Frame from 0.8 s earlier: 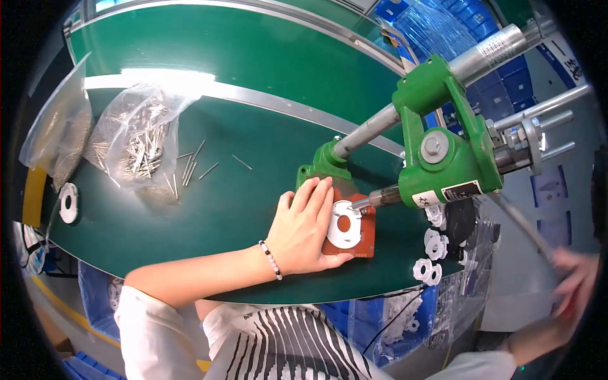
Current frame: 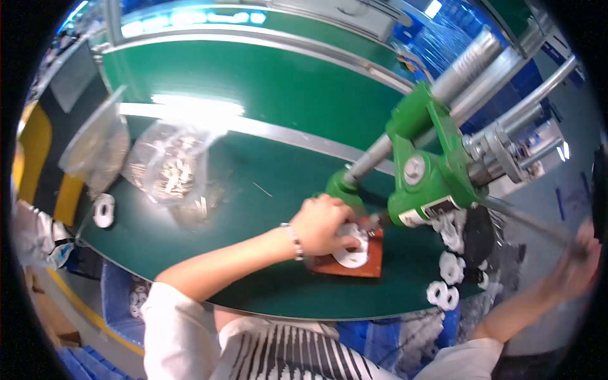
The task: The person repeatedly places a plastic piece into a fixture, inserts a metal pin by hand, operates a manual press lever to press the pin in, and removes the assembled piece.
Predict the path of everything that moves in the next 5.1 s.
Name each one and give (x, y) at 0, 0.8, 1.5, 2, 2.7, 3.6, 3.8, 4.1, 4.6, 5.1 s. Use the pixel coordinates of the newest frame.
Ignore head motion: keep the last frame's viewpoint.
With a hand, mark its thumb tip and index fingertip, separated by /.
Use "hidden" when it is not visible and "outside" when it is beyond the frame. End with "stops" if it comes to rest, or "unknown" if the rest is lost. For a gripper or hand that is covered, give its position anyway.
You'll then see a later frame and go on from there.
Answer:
white plastic ring piece: (351, 246) (287, 125) (225, 105) stops
white plastic ring piece: (437, 293) (437, 293) (437, 293) (426, 292) (363, 257) (356, 246) (357, 246) (356, 248) (357, 242) (355, 240)
thin metal pin: (262, 189) (262, 189) (274, 190) (259, 166) (291, 206) (297, 213) stops
left hand: (352, 251)/(350, 221) (286, 121)/(277, 127) (262, 195)/(267, 183) (252, 165)/(252, 164) (281, 207)/(283, 204) (287, 215)/(289, 212) stops
right hand: (586, 238)/(589, 222) (410, 187)/(401, 182) (388, 297)/(387, 295) (417, 297)/(428, 295) (383, 249)/(372, 254) (358, 268)/(359, 255) (367, 270)/(364, 260) (339, 261)/(351, 253) (358, 255)/(355, 245) (338, 262)/(350, 244)

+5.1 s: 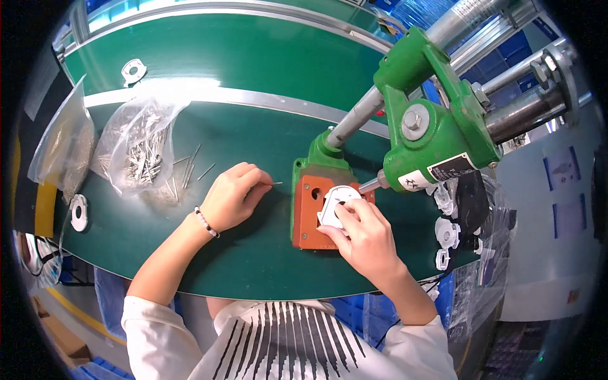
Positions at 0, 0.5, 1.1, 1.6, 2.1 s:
thin metal pin: (275, 183) (272, 178) (356, 245) hidden hidden
left hand: (265, 187)/(265, 184) (263, 182)/(262, 174) (347, 255)/(342, 237) (328, 252)/(334, 235) (329, 253)/(335, 237)
right hand: (324, 234)/(336, 212) (334, 236)/(339, 207) (364, 242)/(364, 241) (344, 193)/(351, 187) (341, 190)/(344, 190)

